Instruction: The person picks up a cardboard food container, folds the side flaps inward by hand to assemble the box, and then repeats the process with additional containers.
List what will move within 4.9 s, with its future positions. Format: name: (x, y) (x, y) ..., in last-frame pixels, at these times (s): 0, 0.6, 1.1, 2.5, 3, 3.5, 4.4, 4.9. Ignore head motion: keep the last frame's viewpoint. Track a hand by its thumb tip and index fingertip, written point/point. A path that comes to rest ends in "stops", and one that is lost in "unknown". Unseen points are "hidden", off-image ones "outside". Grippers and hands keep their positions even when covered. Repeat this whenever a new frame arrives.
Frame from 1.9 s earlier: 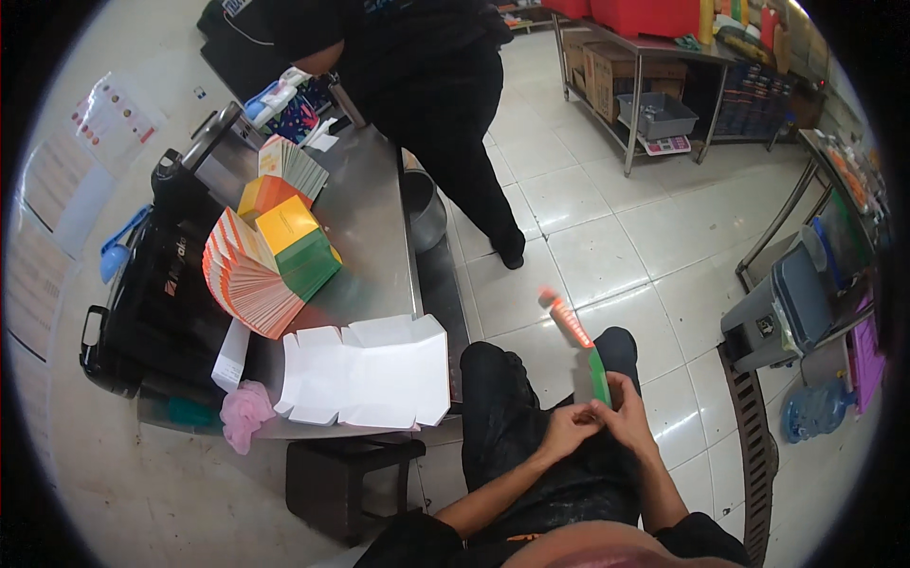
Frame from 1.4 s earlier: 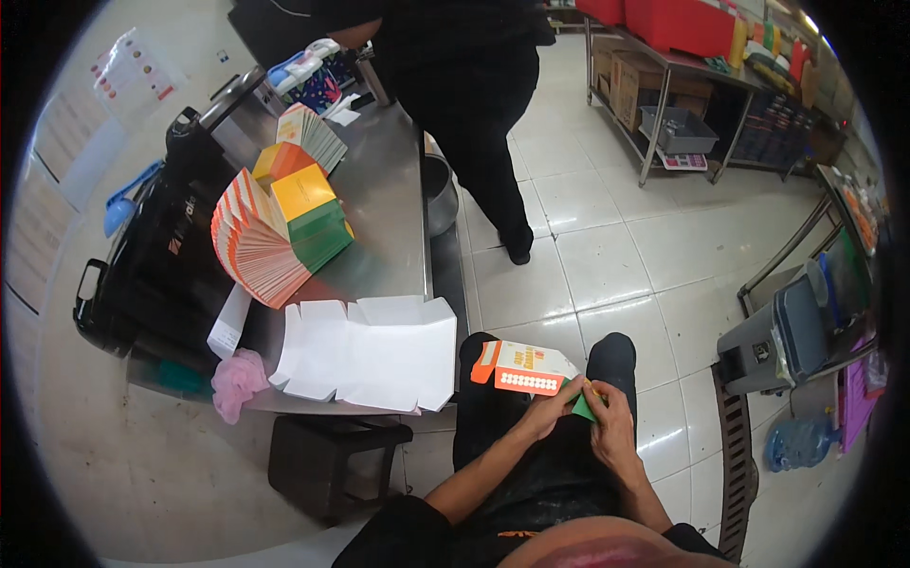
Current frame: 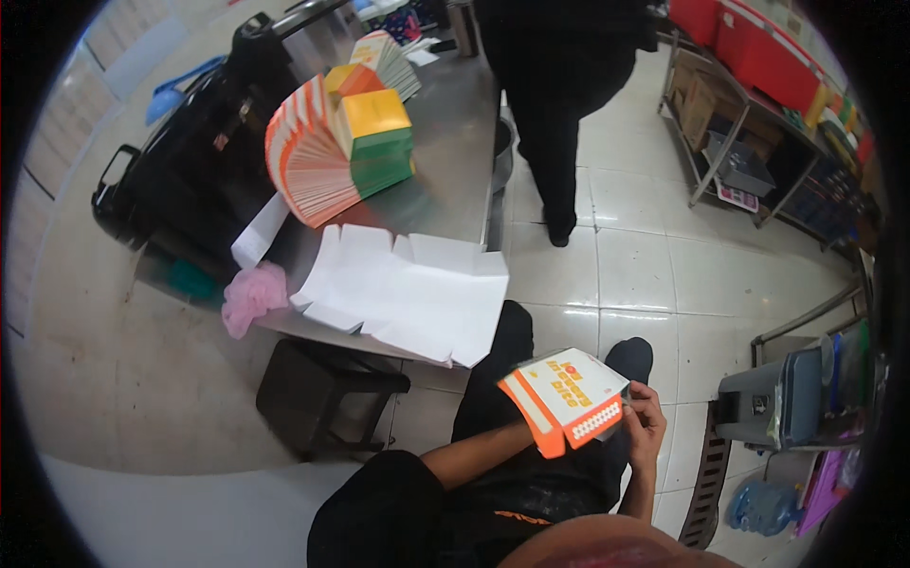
printed cardboard food box: (572, 396) (581, 387) (628, 372) (591, 387) (582, 378) (578, 385) (611, 397) (585, 429)
left hand: (610, 411)/(607, 382) (618, 404)/(612, 374) (609, 366)/(623, 359) (594, 404)/(596, 398) (595, 391)/(598, 382) (601, 401)/(602, 387) (607, 429)/(617, 404) (600, 374)/(606, 374)
right hand: (626, 405)/(623, 404) (627, 399)/(628, 392) (667, 389)/(675, 367) (619, 403)/(628, 398) (609, 396)/(611, 391) (612, 397)/(606, 394) (610, 403)/(634, 382) (621, 406)/(626, 397)

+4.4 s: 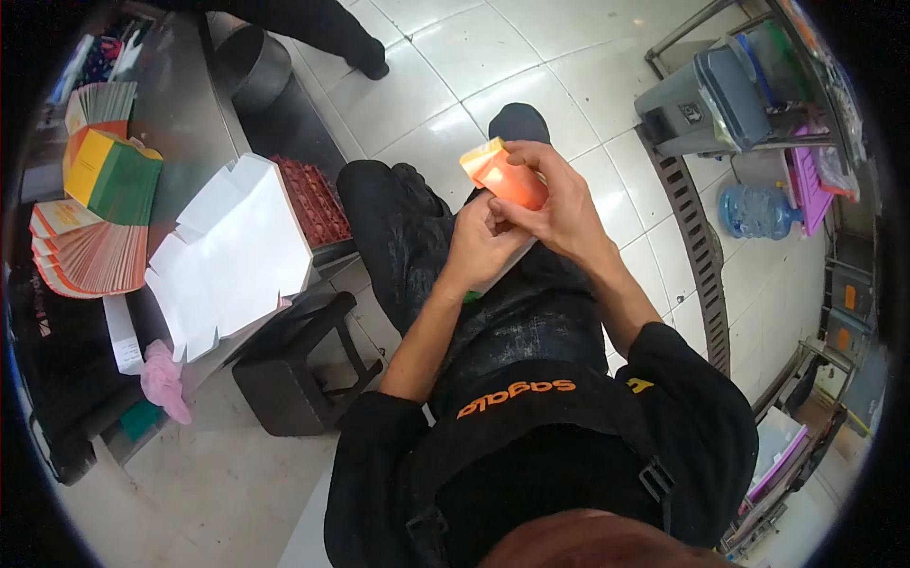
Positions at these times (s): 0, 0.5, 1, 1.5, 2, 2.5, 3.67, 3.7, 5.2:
printed cardboard food box: (505, 185) (497, 241) (499, 233) (498, 234) (504, 235) (501, 238) (443, 184) (448, 169) (480, 220)
left hand: (529, 221)/(522, 186) (466, 170)/(478, 163) (500, 188)/(491, 177) (499, 185)/(491, 174) (506, 190)/(495, 178) (506, 193)/(491, 179) (521, 191)/(503, 176) (524, 194)/(509, 178) (496, 195)/(491, 185)
right hand: (506, 192)/(518, 153) (522, 189)/(520, 176) (530, 179)/(524, 168) (521, 168)/(514, 159) (532, 165)/(515, 161) (522, 179)/(511, 175) (530, 193)/(521, 181) (549, 187)/(538, 178) (524, 175)/(512, 173)

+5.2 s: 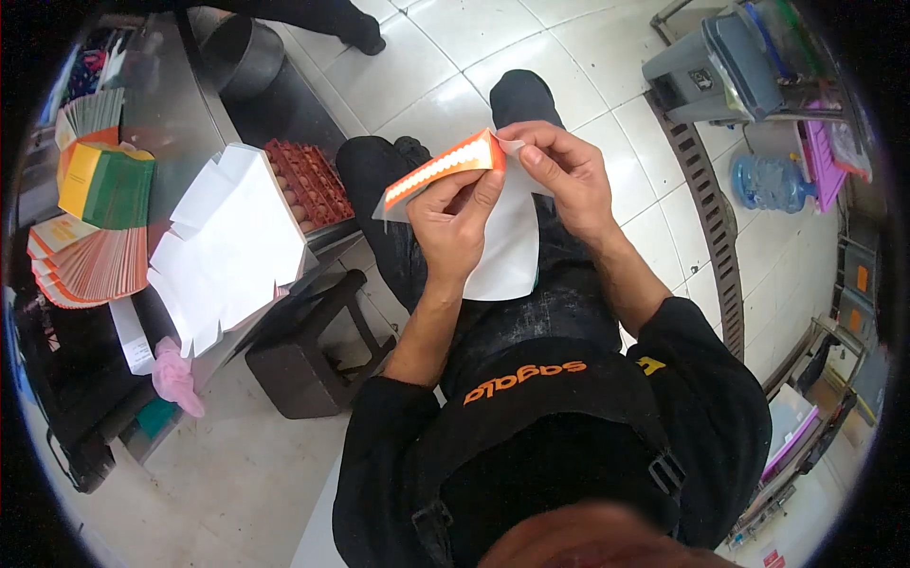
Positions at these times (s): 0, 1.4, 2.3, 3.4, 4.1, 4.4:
printed cardboard food box: (481, 199) (472, 168) (452, 67) (423, 128) (417, 149) (449, 145)
left hand: (497, 172)/(491, 162) (477, 162)/(452, 153) (402, 147)/(383, 144) (495, 164)/(497, 157) (500, 156)/(503, 148) (494, 150)/(501, 142)
right hand: (525, 150)/(512, 148) (501, 163)/(487, 145) (564, 110)/(566, 91) (515, 146)/(508, 135) (517, 163)/(510, 146) (513, 159)/(521, 140)

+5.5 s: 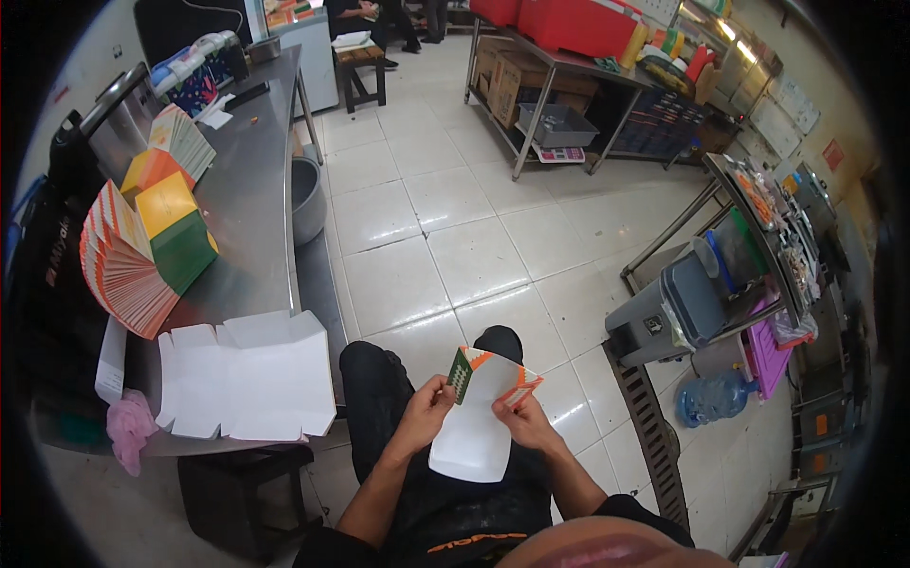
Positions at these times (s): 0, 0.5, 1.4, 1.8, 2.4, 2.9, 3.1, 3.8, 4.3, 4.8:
printed cardboard food box: (481, 409) (468, 395) (163, 172) (158, 193) (160, 210) (163, 225) stops
printed cardboard food box: (246, 379) (246, 379) (246, 379) (246, 379) (246, 379) (246, 379) (238, 378) (236, 382) (433, 202) (461, 323)
left hand: (451, 383)/(456, 387) (441, 386)/(448, 384) (455, 391)/(454, 391) (457, 395)/(458, 395) (453, 392)/(452, 392) (452, 395)/(451, 397) (449, 391)/(448, 394) (447, 394)/(447, 395) (450, 397)/(448, 396) (463, 387)/(465, 361)
right hand: (491, 408)/(486, 399) (488, 401)/(470, 406) (158, 218)/(181, 186) (146, 232)/(166, 183) (273, 325)/(254, 294) (279, 339)/(261, 316) (278, 333)/(260, 309) (265, 338)/(267, 324) (458, 264)/(464, 249) (465, 352)/(468, 353)

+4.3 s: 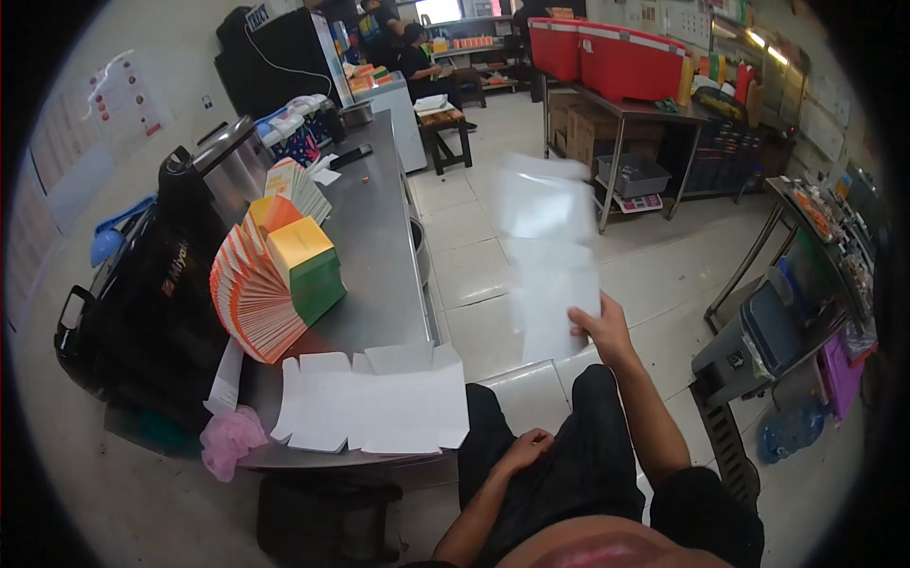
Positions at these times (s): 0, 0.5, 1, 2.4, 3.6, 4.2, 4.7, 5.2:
printed cardboard food box: (549, 256) (564, 368) (566, 396) (532, 391) (538, 390) (557, 374) (560, 366) (527, 389)
left hand: (552, 436)/(550, 435) (565, 426)/(568, 401) (572, 413)/(568, 408) (561, 407)/(563, 402) (555, 396)/(556, 394) (567, 409)/(565, 402) (569, 409)/(572, 404) (544, 390)/(543, 392)
right hand: (570, 309)/(573, 296) (567, 396)/(569, 397) (574, 399)/(574, 402) (568, 398)/(571, 392) (562, 397)/(563, 392) (568, 395)/(574, 385) (579, 397)/(582, 377) (558, 404)/(554, 393)

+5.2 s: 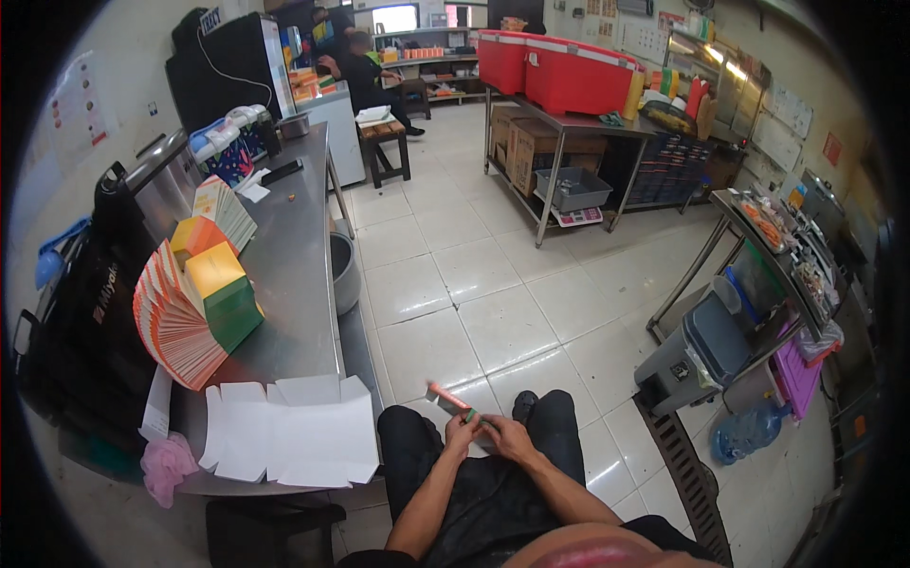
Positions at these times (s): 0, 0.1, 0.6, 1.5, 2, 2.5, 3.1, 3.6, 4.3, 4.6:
printed cardboard food box: (458, 409) (459, 409) (462, 425) (461, 425) (455, 423) (463, 422) (464, 416) (485, 418) (466, 419) (472, 424)
left hand: (477, 409)/(476, 410) (482, 411)/(479, 411) (494, 417)/(494, 415) (490, 423)/(486, 414) (485, 416)/(483, 413) (490, 418)/(485, 413) (488, 414)/(483, 408) (450, 402)/(461, 398) (491, 438)/(498, 423) (484, 437)/(486, 437)
right hand: (490, 424)/(486, 413) (495, 416)/(498, 410) (500, 408)/(503, 411) (498, 414)/(493, 414) (494, 417)/(492, 413) (492, 420)/(496, 410) (503, 413)/(506, 404) (505, 407)/(515, 390) (495, 442)/(494, 437) (498, 425)/(495, 424)

